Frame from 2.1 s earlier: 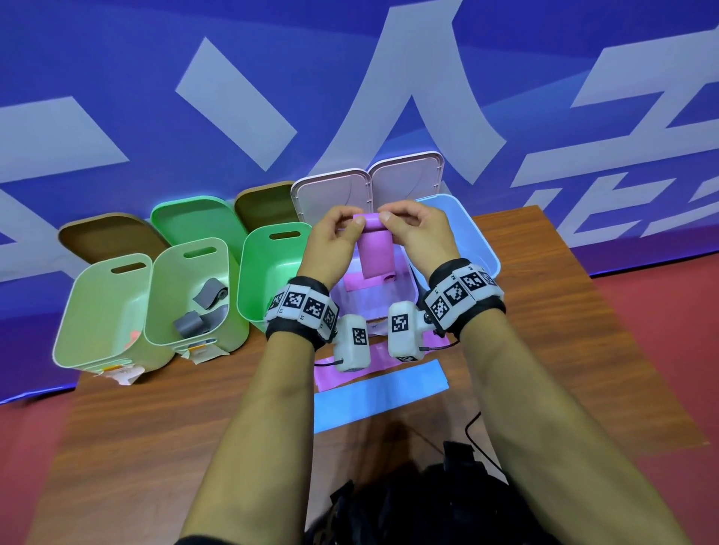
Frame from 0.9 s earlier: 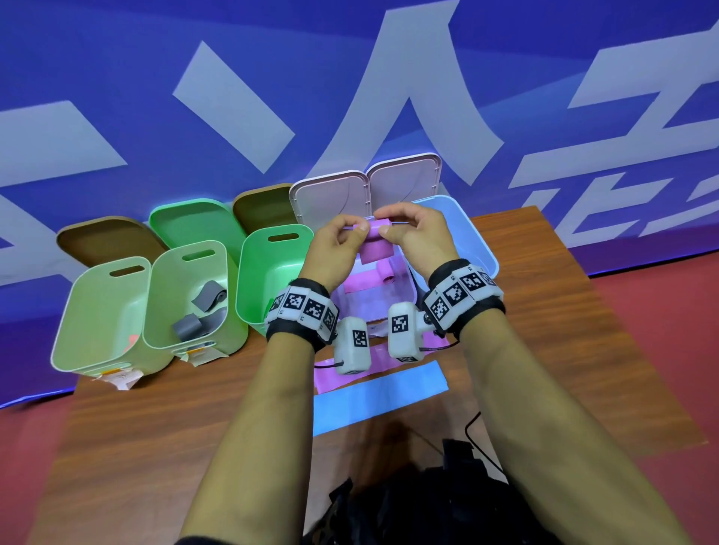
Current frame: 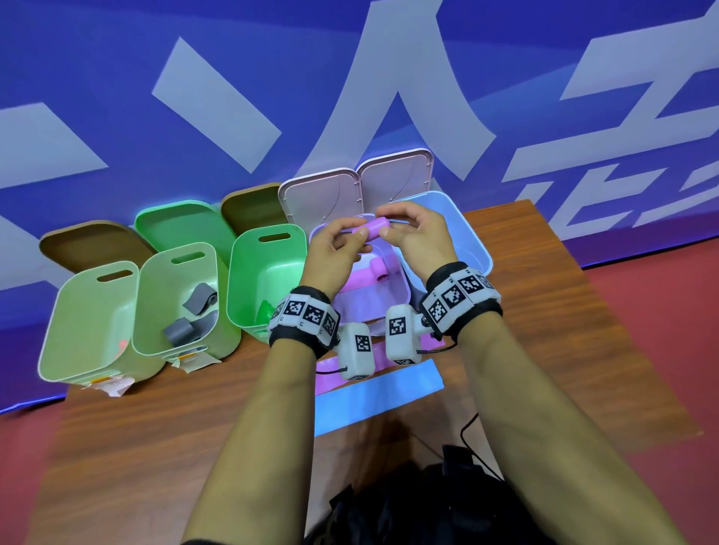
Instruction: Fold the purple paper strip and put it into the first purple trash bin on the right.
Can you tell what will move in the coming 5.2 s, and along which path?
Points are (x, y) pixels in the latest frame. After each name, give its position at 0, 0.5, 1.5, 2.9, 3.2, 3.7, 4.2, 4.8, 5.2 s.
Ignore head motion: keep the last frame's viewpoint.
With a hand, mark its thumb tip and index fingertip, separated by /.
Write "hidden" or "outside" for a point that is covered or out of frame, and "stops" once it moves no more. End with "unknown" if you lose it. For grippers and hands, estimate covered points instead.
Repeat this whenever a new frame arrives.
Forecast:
purple paper strip: (373, 228) (371, 237) (382, 291) hidden (353, 311) stops
left hand: (363, 231)/(366, 224) (369, 247)/(370, 235) (376, 298)/(379, 281) (316, 349)/(319, 341) (302, 371)/(305, 364) (300, 384)/(307, 376) (301, 382)/(308, 372) (314, 374)/(316, 368) (311, 361)/(323, 352)
right hand: (385, 235)/(380, 216) (384, 243)/(383, 231) (387, 292)/(384, 282) (336, 332)/(327, 338) (317, 353)/(310, 358) (315, 374)/(314, 384) (317, 386)/(312, 382) (339, 371)/(325, 374) (329, 358)/(322, 362)

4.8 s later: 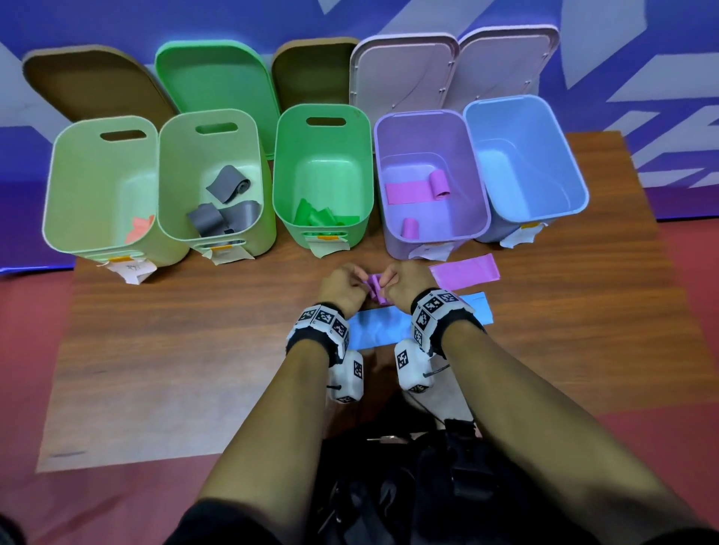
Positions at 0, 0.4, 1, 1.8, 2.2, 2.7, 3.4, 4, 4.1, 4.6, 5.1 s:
purple paper strip: (440, 276) (447, 273) (448, 247) (491, 174) (481, 173) (486, 172) (485, 174) (486, 174) (486, 173) (486, 172) (494, 157)
left hand: (362, 290)/(368, 284) (364, 276)/(378, 269) (437, 221)/(442, 216) (529, 91)/(535, 90) (510, 94)/(518, 88) (522, 89)/(535, 91) (521, 95)/(536, 93) (523, 96)/(533, 100) (523, 97)/(535, 97) (522, 94)/(534, 94) (540, 74)/(539, 91)
right hand: (393, 291)/(382, 292) (388, 276)/(382, 280) (455, 209)/(454, 220) (551, 86)/(549, 93) (535, 92)/(532, 86) (543, 97)/(540, 84) (543, 103)/(547, 86) (545, 102)/(552, 86) (546, 99)/(551, 85) (546, 97)/(548, 84) (553, 84)/(557, 72)

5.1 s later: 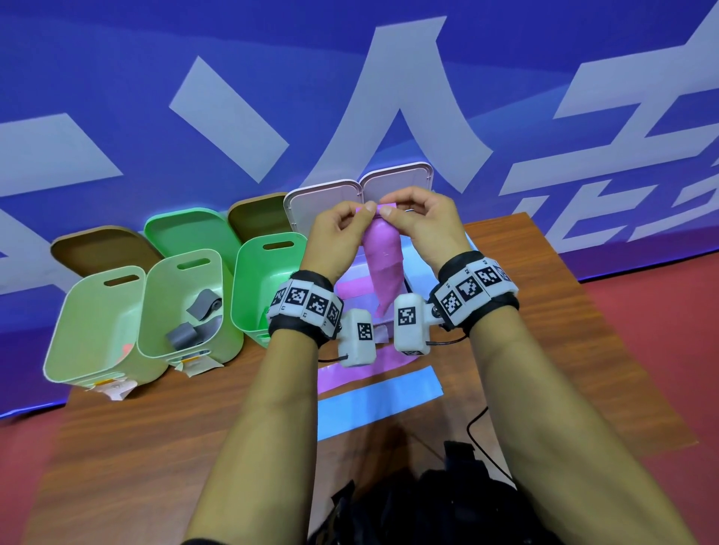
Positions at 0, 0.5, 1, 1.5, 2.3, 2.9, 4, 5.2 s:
purple paper strip: (383, 256) (380, 255) (369, 250) (365, 255) (376, 249) (371, 239) (369, 248) (371, 250)
left hand: (372, 208)/(375, 218) (373, 217)/(375, 213) (367, 221)/(370, 213) (364, 227)/(362, 216) (367, 223)/(372, 219) (366, 221)/(365, 212) (362, 219)/(366, 216) (358, 221)/(365, 232)
right hand: (383, 212)/(382, 205) (387, 218)/(384, 209) (385, 220)/(381, 213) (378, 223)/(373, 216) (384, 226)/(379, 214) (383, 212)/(381, 207) (381, 216)/(378, 209) (380, 228)/(373, 214)

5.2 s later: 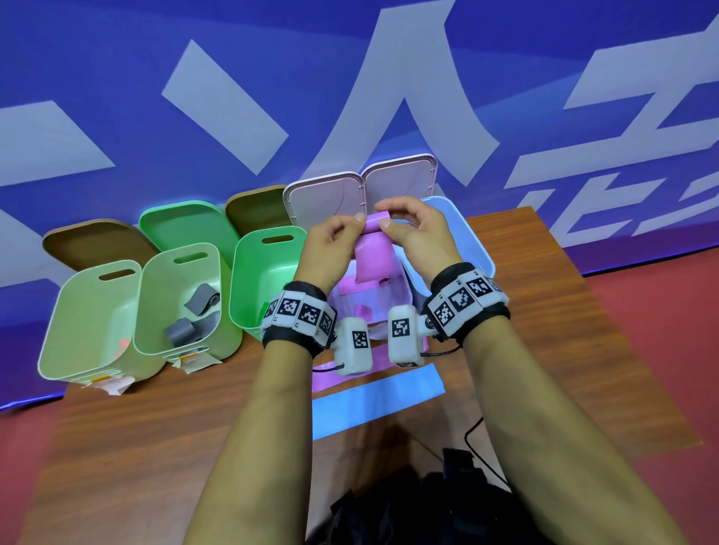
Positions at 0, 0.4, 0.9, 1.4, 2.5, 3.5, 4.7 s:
purple paper strip: (374, 247) (372, 239) (372, 233) (374, 225) (361, 233) (382, 291) hidden
left hand: (361, 217)/(368, 228) (364, 217)/(368, 220) (367, 217)/(366, 215) (366, 219)/(367, 215) (359, 241)/(358, 230) (370, 301)/(377, 284) (310, 346)/(319, 333)
right hand: (383, 225)/(376, 210) (386, 220)/(382, 207) (385, 222)/(381, 207) (385, 222)/(380, 207) (376, 235)/(377, 228) (383, 298)/(382, 284) (336, 337)/(328, 335)

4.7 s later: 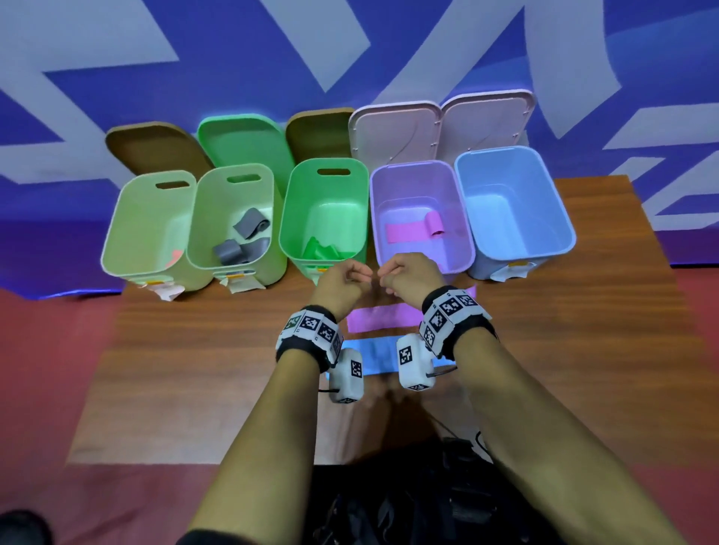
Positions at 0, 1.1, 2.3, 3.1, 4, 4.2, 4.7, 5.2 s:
purple paper strip: (403, 315) (420, 310) (447, 248) (454, 228) (479, 222) (472, 224) (458, 229) (453, 223)
left hand: (357, 289)/(368, 277) (337, 316)/(351, 307) (448, 191)/(447, 193) (458, 169)/(466, 159) (483, 169)/(488, 160) (475, 166)/(478, 163) (456, 162)/(460, 174) (458, 151)/(451, 180)
right hand: (386, 284)/(378, 280) (356, 319)/(349, 313) (464, 191)/(462, 183) (484, 175)/(479, 152) (504, 169)/(509, 155) (497, 164)/(502, 156) (476, 170)/(477, 161) (469, 165)/(466, 164)

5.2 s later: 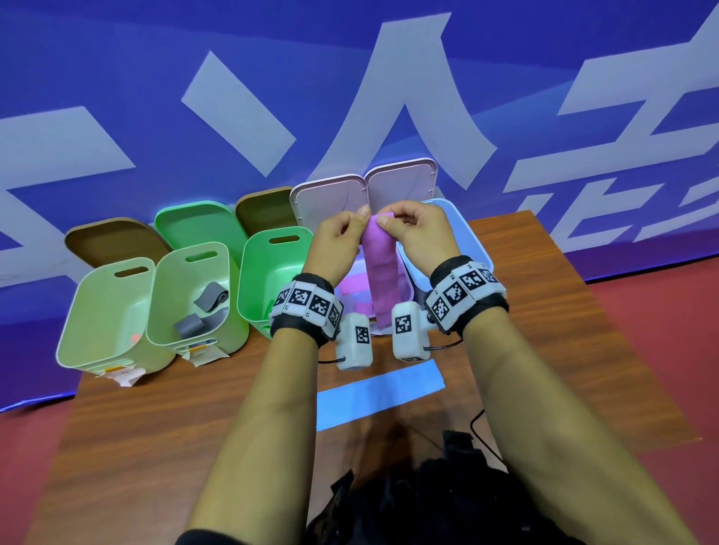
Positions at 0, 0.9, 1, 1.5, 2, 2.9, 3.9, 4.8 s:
purple paper strip: (382, 266) (385, 261) (387, 261) (383, 256) (380, 247) (380, 242) (381, 247) (375, 236)
left hand: (369, 210)/(369, 232) (365, 210)/(369, 237) (372, 217)/(375, 217) (366, 211)/(367, 200) (365, 212)/(367, 211) (371, 224)/(367, 208) (371, 227)/(369, 207) (361, 216)/(363, 216)
right hand: (381, 219)/(377, 219) (381, 208)/(380, 210) (381, 207)/(381, 211) (383, 209)/(384, 205) (384, 215)/(383, 203) (382, 210)/(382, 208) (385, 216)/(381, 214) (375, 211)/(375, 207)

